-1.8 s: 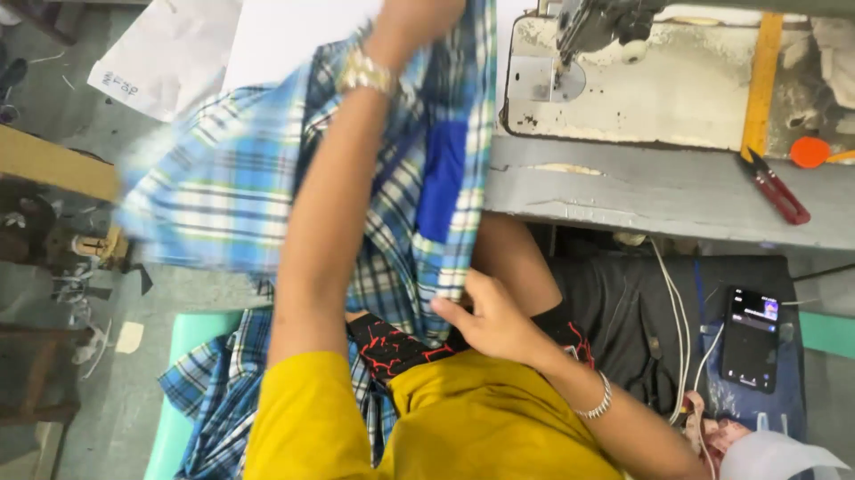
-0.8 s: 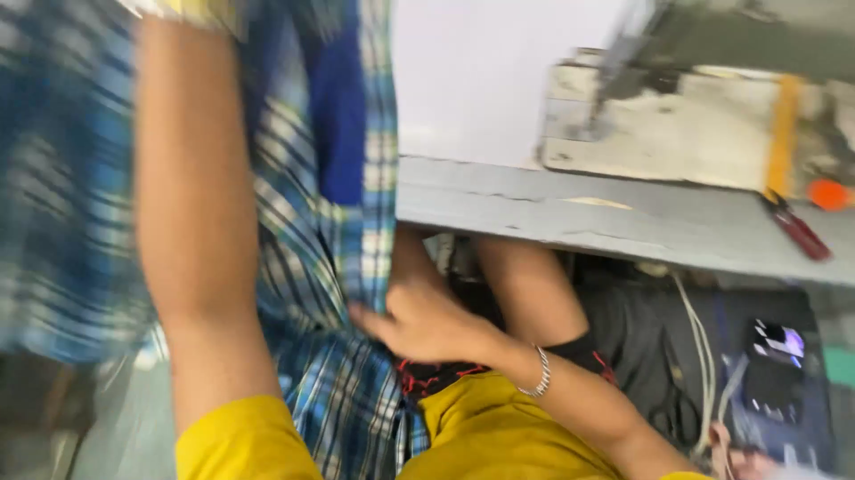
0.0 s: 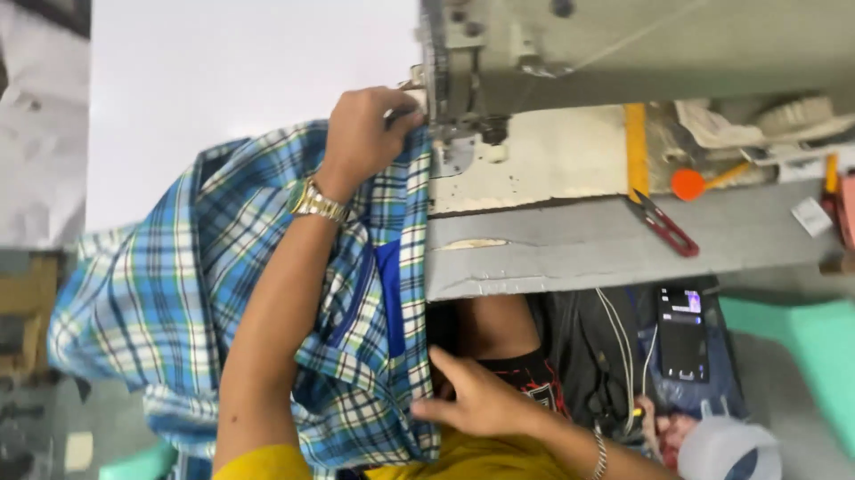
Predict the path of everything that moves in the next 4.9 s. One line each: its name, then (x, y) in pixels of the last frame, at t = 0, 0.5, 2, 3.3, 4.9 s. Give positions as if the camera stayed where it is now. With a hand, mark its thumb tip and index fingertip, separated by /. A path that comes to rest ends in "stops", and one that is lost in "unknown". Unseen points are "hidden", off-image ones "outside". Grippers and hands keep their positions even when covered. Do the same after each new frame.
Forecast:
blue plaid garment: (254, 293) (270, 308) (308, 346) (303, 337) (320, 334)
left hand: (417, 112)/(415, 117) (394, 99)/(391, 119) (450, 202)/(426, 171) (457, 213)/(429, 163) (457, 210)/(430, 164)
right hand: (410, 413)/(402, 371) (421, 355)/(453, 382) (462, 421)/(493, 448) (465, 445)/(446, 429) unknown

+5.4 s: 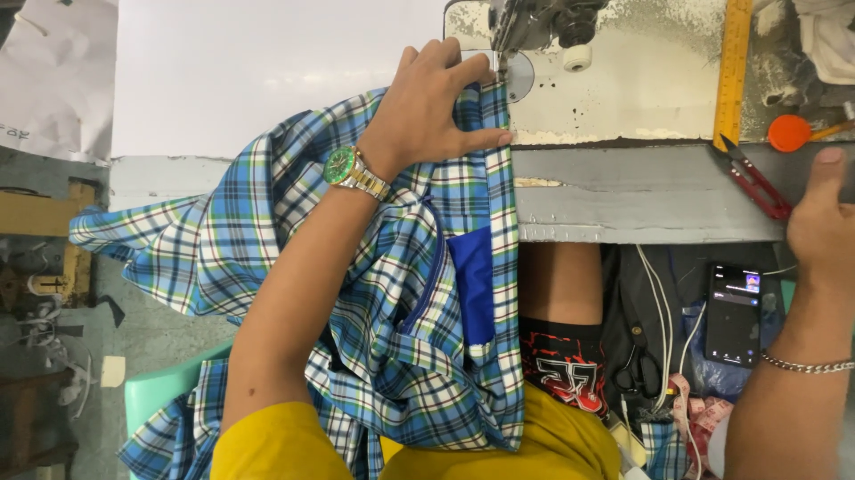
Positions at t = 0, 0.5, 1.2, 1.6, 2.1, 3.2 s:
blue plaid garment: (347, 267) (344, 265) (387, 236) (381, 242) (380, 238) (369, 242)
left hand: (512, 138)/(485, 85) (513, 143)/(482, 92) (507, 108)/(500, 78) (497, 99)/(492, 75) (490, 86)/(486, 68) (489, 84)/(486, 72)
right hand: (824, 156)/(818, 226) (827, 153)/(846, 163) outside outside outside outside

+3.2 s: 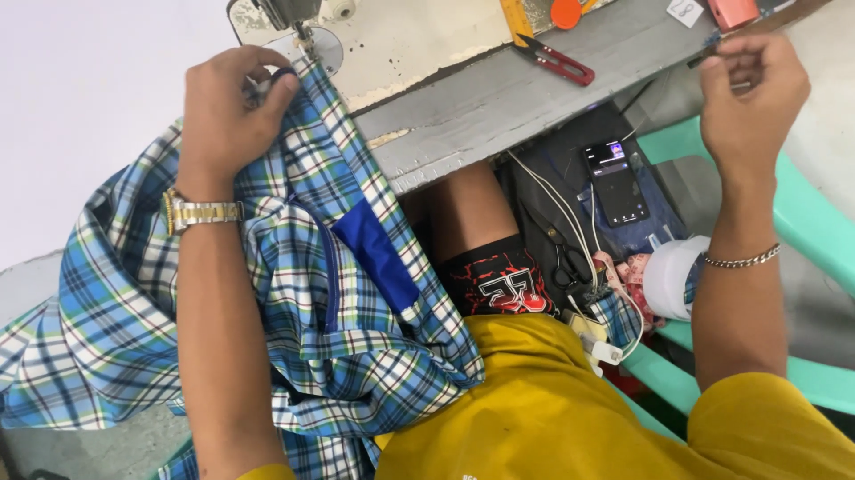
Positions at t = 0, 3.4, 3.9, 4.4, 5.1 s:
blue plaid garment: (261, 273) (232, 294) (234, 291) (228, 294) (227, 294)
left hand: (297, 77)/(291, 67) (326, 109)/(287, 77) (330, 109)/(285, 77) (332, 117)/(288, 82) (324, 128)/(277, 66)

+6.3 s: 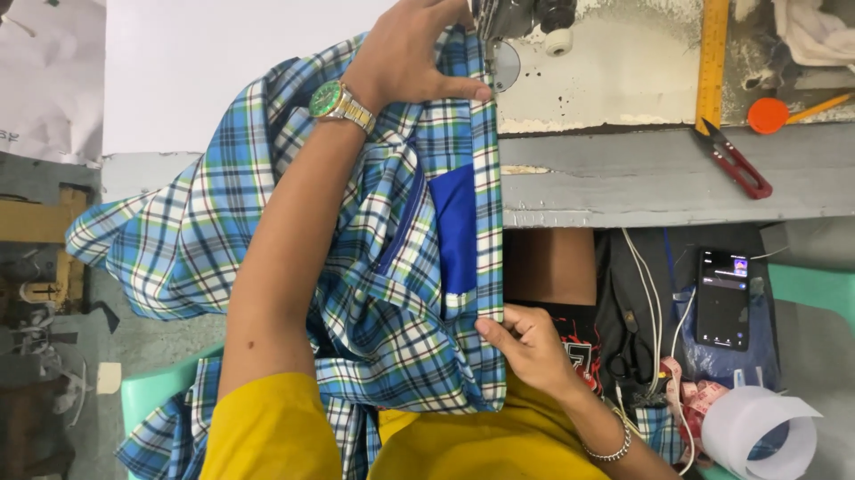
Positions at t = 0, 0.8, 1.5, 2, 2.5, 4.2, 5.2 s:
blue plaid garment: (334, 220) (336, 219) (334, 214) (341, 186) (332, 192) (329, 180) (304, 219)
left hand: (487, 100)/(468, 29) (494, 149)/(481, 35) (492, 139)/(482, 25) (491, 100)/outside (504, 125)/(483, 26) (472, 70)/(459, 23) (507, 337)/(505, 332)
right hand: (479, 325)/(498, 347) (481, 349)/(478, 362) (474, 339)/(498, 364) (478, 305)/(508, 331) (495, 323)/(522, 344) (494, 268)/(493, 247) (455, 391)/(457, 366)

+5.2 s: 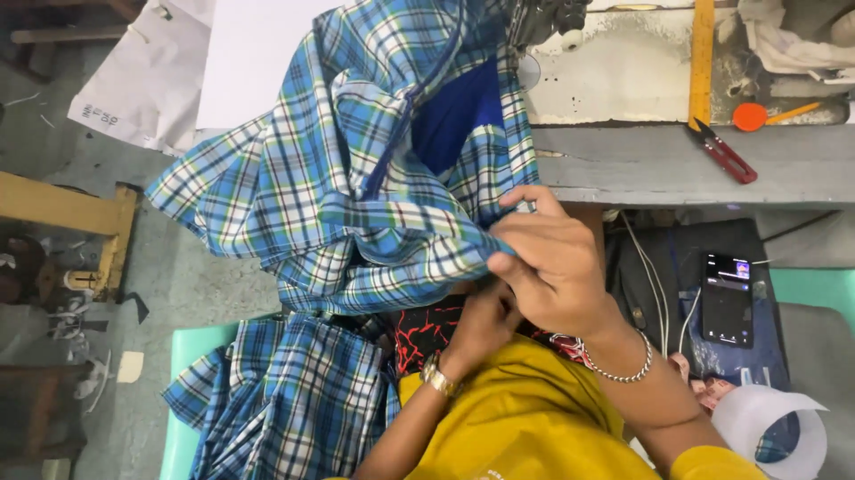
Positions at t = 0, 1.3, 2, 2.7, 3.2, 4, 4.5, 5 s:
blue plaid garment: (361, 167) (326, 93) (316, 130) (308, 136) (310, 110) (320, 100) (332, 106) (324, 98)
left hand: (522, 303)/(520, 301) (284, 272)/(261, 230) (518, 130)/(502, 43) (515, 135)/(508, 48) (515, 117)/(505, 29) (517, 141)/(504, 56) (517, 146)/(508, 51) (454, 92)/(503, 30)
right hand: (488, 258)/(487, 262) (450, 269)/(452, 262) (488, 285)/(496, 295) (480, 285)/(474, 276) (481, 263)/(472, 254) (492, 243)/(498, 254) (491, 239)/(494, 244) (490, 198)/(481, 195)

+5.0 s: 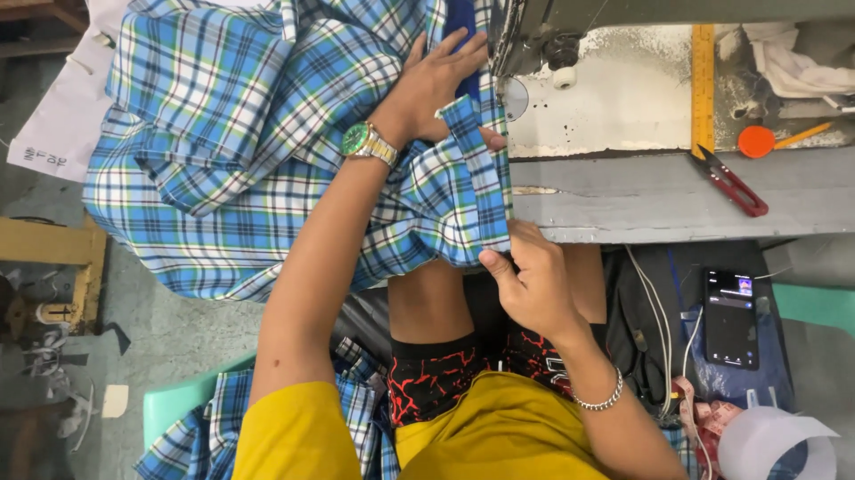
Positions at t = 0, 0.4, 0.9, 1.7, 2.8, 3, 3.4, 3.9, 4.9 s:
blue plaid garment: (294, 140) (292, 133) (292, 132) (296, 142) (283, 121) (278, 123) (281, 127) (296, 148) (280, 149)
left hand: (438, 116)/(489, 48) (432, 88)/(495, 21) (489, 141)/(486, 63) (507, 195)/(492, 83) (472, 114)/(491, 26) (454, 98)/(489, 14) (453, 77)/(481, 28) (510, 200)/(492, 105) (515, 180)/(494, 74)
right hand: (486, 255)/(475, 243) (478, 219)/(478, 218) (468, 263)/(478, 239) (485, 266)/(484, 262) (480, 188)/(496, 203) (480, 174)/(498, 192) (478, 179)/(491, 134) (492, 255)/(485, 244) (493, 225)/(485, 221)

